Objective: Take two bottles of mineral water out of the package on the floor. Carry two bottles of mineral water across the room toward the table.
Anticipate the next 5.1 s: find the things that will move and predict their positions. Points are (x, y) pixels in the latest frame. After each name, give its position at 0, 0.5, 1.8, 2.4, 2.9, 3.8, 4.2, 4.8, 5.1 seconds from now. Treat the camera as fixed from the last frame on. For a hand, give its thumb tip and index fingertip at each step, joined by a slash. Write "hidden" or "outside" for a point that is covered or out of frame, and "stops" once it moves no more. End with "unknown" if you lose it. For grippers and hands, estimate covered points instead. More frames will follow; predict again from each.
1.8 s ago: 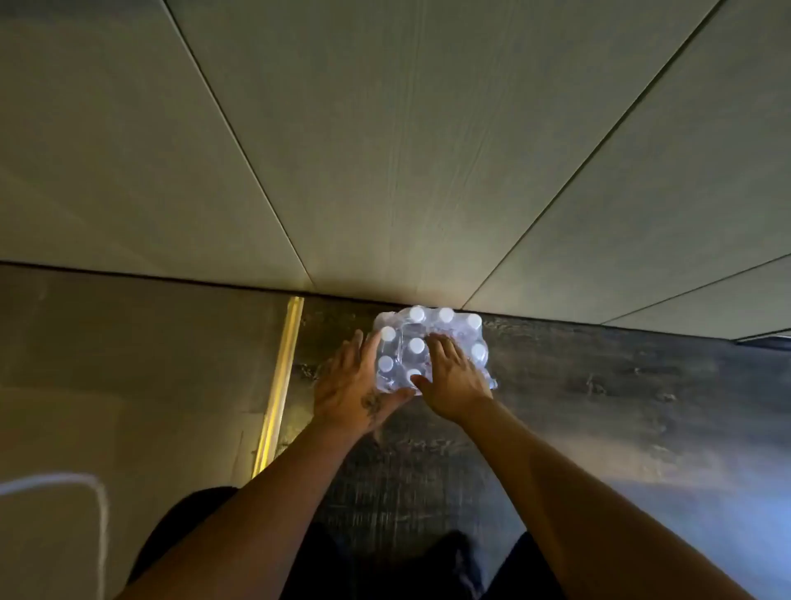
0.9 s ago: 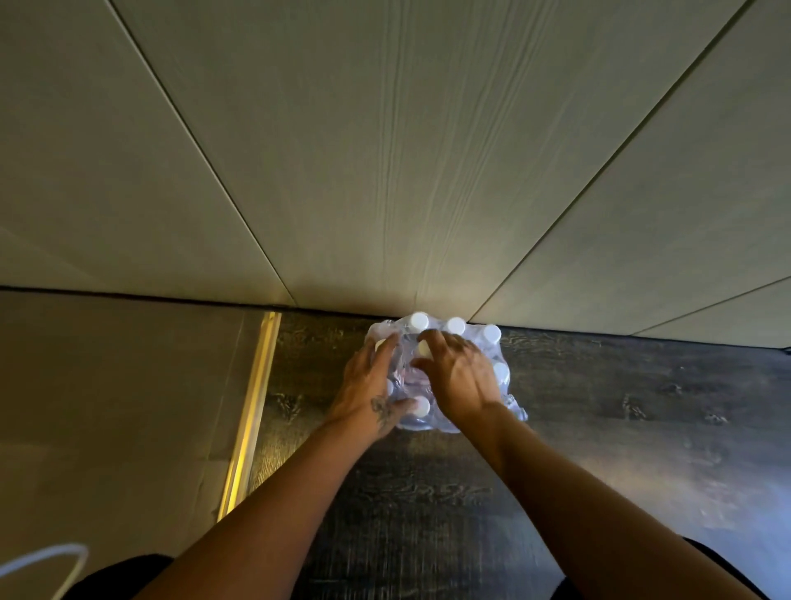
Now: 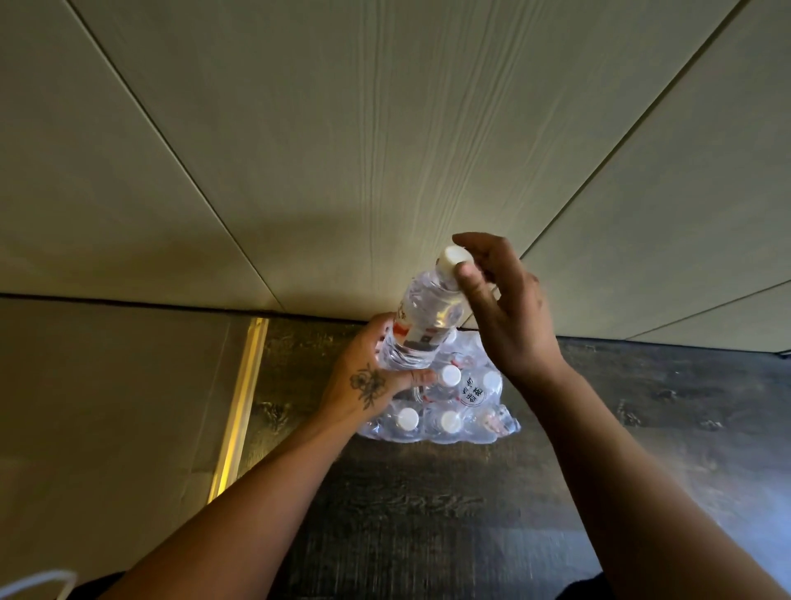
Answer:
water bottle with white cap and red-white label: (425, 315) (418, 308) (416, 301) (409, 297) (415, 298) (387, 353) hidden hidden hidden
water bottle with white cap and red-white label: (446, 385) (446, 385) (466, 316) (463, 307) (467, 308) (511, 349) hidden hidden hidden
left hand: (435, 374)/(409, 326) (434, 365)/(408, 321) (442, 360)/(412, 307) (444, 353)/(411, 302) (439, 356)/(411, 309) (440, 423)/(387, 339) unknown
right hand: (463, 260)/(460, 248) (434, 390)/(444, 356) (478, 276)/(485, 269) (445, 343)/(452, 299) (429, 346)/(451, 305) (478, 415)/(473, 358) unknown

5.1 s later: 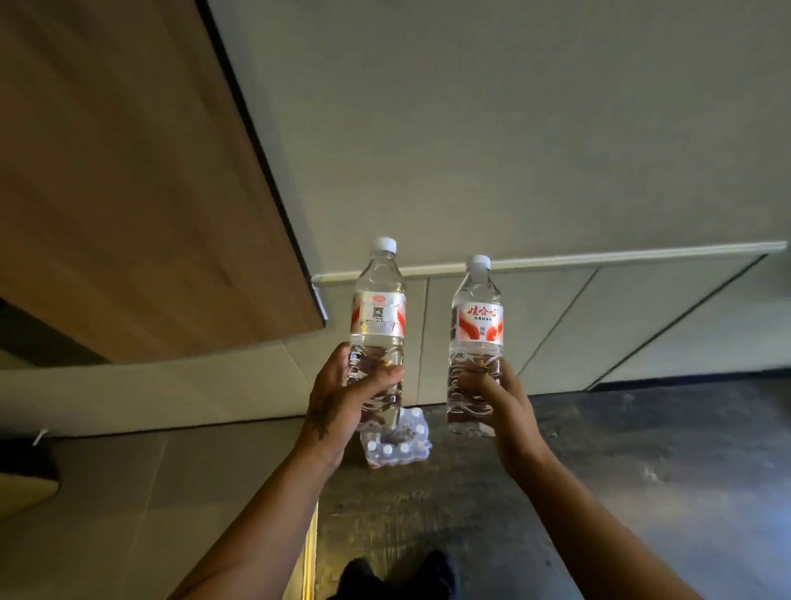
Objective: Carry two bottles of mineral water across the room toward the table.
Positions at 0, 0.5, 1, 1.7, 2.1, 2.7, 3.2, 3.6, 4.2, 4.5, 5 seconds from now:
water bottle with white cap and red-white label: (377, 334) (524, 394) outside outside outside outside outside outside outside outside outside
water bottle with white cap and red-white label: (476, 345) (647, 484) outside outside outside outside outside outside outside outside outside
left hand: (398, 373)/(383, 344) (521, 446)/(523, 402) outside outside outside outside outside outside outside outside outside
right hand: (461, 383)/(462, 360) (595, 506)/(615, 482) outside outside outside outside outside outside outside outside outside

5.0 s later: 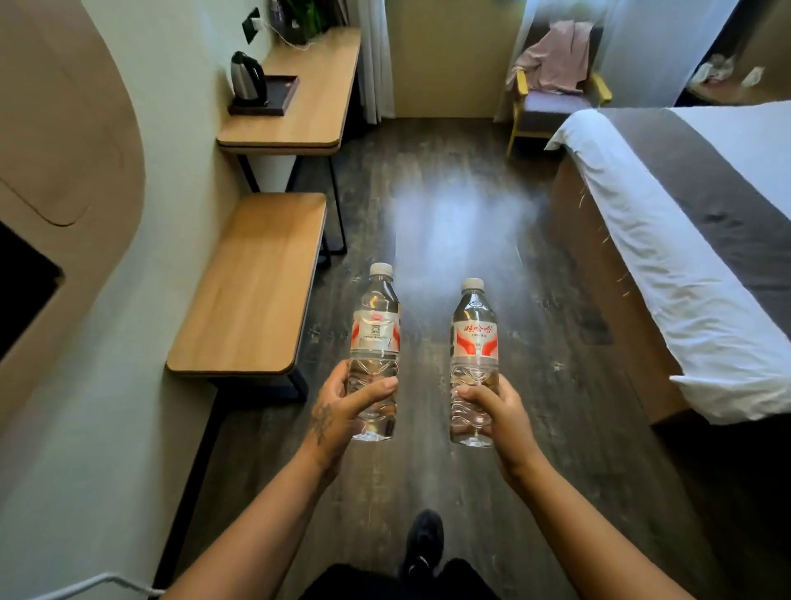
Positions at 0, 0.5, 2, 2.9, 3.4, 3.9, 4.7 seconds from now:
water bottle with white cap and red-white label: (374, 351) (386, 203) (394, 41) (393, 10) outside outside outside
water bottle with white cap and red-white label: (473, 361) (459, 212) (435, 51) (427, 17) (425, 8) outside outside
left hand: (391, 384)/(378, 361) (402, 215)/(391, 219) (402, 41)/(395, 54) (399, 10)/(395, 21) outside/(395, 9) outside/(391, 1) outside
right hand: (461, 392)/(463, 372) (451, 225)/(452, 229) (429, 53)/(431, 66) (423, 18)/(424, 29) (422, 9)/(422, 19) outside/(416, 8) outside/(398, 3)

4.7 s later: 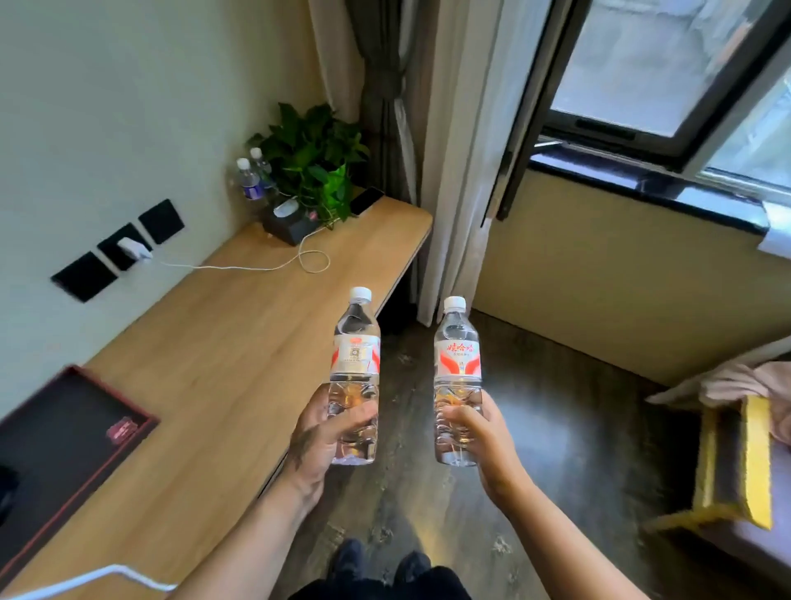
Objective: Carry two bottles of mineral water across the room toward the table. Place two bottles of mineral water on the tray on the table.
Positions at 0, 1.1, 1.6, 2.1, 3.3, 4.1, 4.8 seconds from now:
water bottle with white cap and red-white label: (355, 375) outside outside outside (12, 400) (14, 402) outside
water bottle with white cap and red-white label: (456, 380) (80, 482) (29, 454) (28, 398) (65, 372) (68, 374) (10, 372)
left hand: (372, 414)/(367, 386) outside outside outside (48, 409)/(5, 402) (50, 408)/outside outside
right hand: (446, 415)/(446, 396) (88, 524)/(101, 495) (27, 492)/(52, 470) (30, 420)/(48, 419) (69, 402)/(60, 377) (74, 398)/(65, 375) (17, 372)/outside

